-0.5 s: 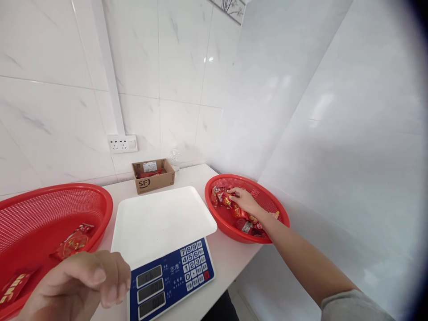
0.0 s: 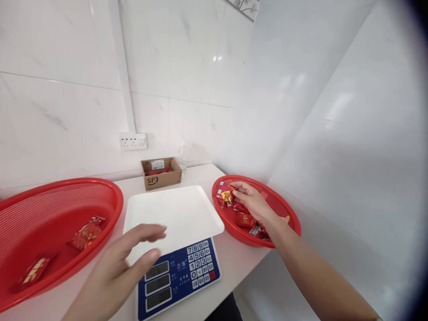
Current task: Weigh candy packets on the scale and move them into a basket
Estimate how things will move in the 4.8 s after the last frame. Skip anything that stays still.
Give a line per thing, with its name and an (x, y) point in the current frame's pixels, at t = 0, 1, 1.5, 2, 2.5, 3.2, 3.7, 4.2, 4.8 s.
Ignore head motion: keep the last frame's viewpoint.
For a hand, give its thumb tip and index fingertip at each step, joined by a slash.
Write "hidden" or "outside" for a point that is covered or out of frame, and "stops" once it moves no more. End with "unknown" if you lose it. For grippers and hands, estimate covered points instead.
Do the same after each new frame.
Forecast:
red candy packet with yellow emblem: (225, 197) (173, 208) (170, 202) stops
right hand: (232, 191)/(230, 187) (177, 222)/(174, 204) (167, 227)/(163, 212) (243, 228)/(232, 220) (239, 219)/(233, 218) (243, 204)/(244, 193) (246, 204)/(244, 197) (245, 212)/(244, 205) (240, 209)/(239, 208)

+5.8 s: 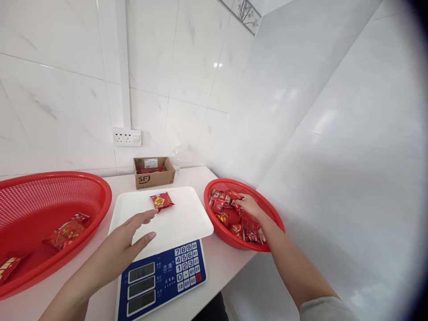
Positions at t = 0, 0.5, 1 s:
red and gold candy packet: (235, 195) (174, 224) (127, 212)
red and white candy packet: (239, 209) (183, 247) (171, 218)
left hand: (153, 231)/(156, 213) (166, 230)/(168, 212) (126, 207)/(129, 207)
right hand: (235, 200)/(232, 198) (170, 238)/(166, 229) (168, 207)/(166, 207)

